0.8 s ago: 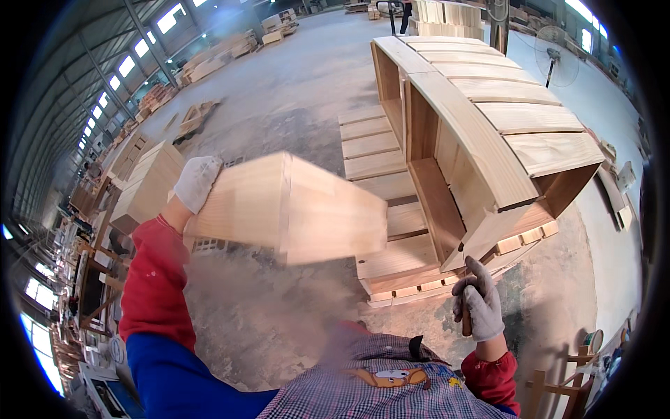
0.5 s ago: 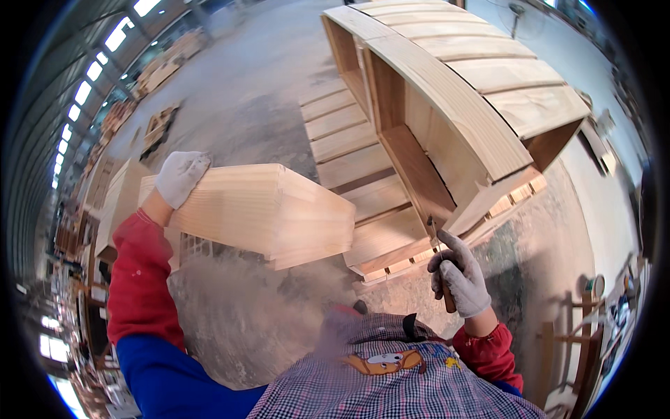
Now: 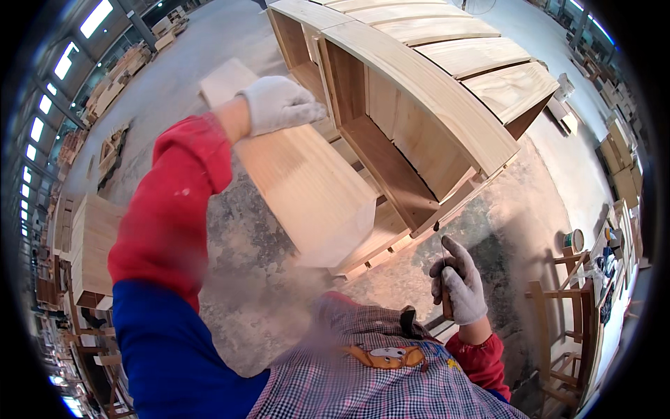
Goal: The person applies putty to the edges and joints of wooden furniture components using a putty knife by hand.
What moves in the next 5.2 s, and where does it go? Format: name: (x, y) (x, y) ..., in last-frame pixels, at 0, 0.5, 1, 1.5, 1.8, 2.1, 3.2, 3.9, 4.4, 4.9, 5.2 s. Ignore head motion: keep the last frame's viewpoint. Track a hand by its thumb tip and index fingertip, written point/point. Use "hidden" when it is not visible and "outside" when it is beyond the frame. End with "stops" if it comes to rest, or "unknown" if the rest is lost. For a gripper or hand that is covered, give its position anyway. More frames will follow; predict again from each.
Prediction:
light wooden drawer box: (293, 173) (298, 161) (321, 153) (307, 141) (296, 124) (295, 114) (301, 125) (298, 117) (302, 111) (304, 114) (307, 122)
putty knife with wooden handle: (444, 274) (450, 278) (443, 287) (432, 282) (421, 278) (421, 280) (411, 235) (435, 268) (429, 278) (425, 277) (414, 274)
left hand: (320, 113)/(307, 113) (249, 208)/(239, 181) (363, 252)/(361, 238) (322, 173)/(326, 155) (292, 140)/(291, 118) (281, 125)/(290, 118) (294, 176)/(288, 148) (311, 161)/(320, 150) (325, 153)/(331, 140) (327, 164)/(334, 146) (325, 160)/(328, 146)
right hand: (448, 270)/(446, 240) (454, 273)/(450, 245) (443, 282)/(435, 253) (435, 289)/(426, 255) (427, 287)/(416, 254) (425, 287)/(416, 253) (407, 232)/(407, 198) (430, 266)/(434, 241) (429, 270)/(422, 243) (427, 274)/(419, 246) (420, 292)/(410, 259)

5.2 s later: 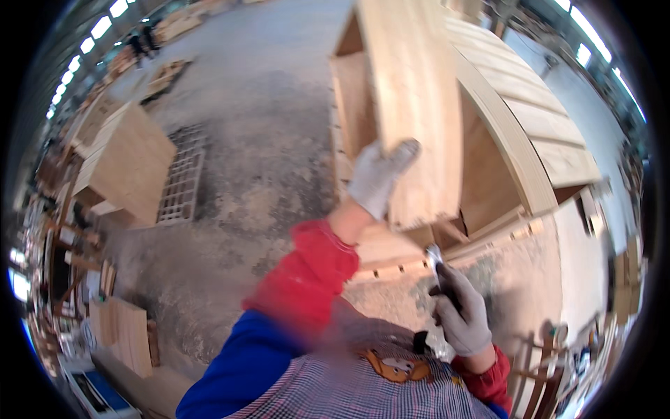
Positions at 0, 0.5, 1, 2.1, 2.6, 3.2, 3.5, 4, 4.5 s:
light wooden drawer box: (403, 115) (408, 131) (411, 129) (407, 126) (409, 122) (407, 116) (407, 113) (406, 112) (407, 122)
putty knife with wooden handle: (442, 283) (413, 263) (412, 258) (424, 245) (443, 243) (452, 242) (459, 240) (456, 243) (409, 255)
left hand: (416, 150)/(416, 142) (407, 137)/(411, 133) (406, 138)/(412, 138) (402, 135)/(407, 130) (403, 137)/(409, 131) (397, 133)/(398, 124) (395, 134)/(393, 124) (396, 130)/(395, 121) (399, 129)/(401, 120)
right hand: (442, 302)/(443, 269) (418, 289)/(420, 250) (417, 289)/(417, 253) (429, 274)/(429, 243) (445, 268)/(447, 238) (452, 263)/(454, 234) (460, 258)/(464, 229) (454, 261)/(457, 236) (415, 283)/(415, 245)

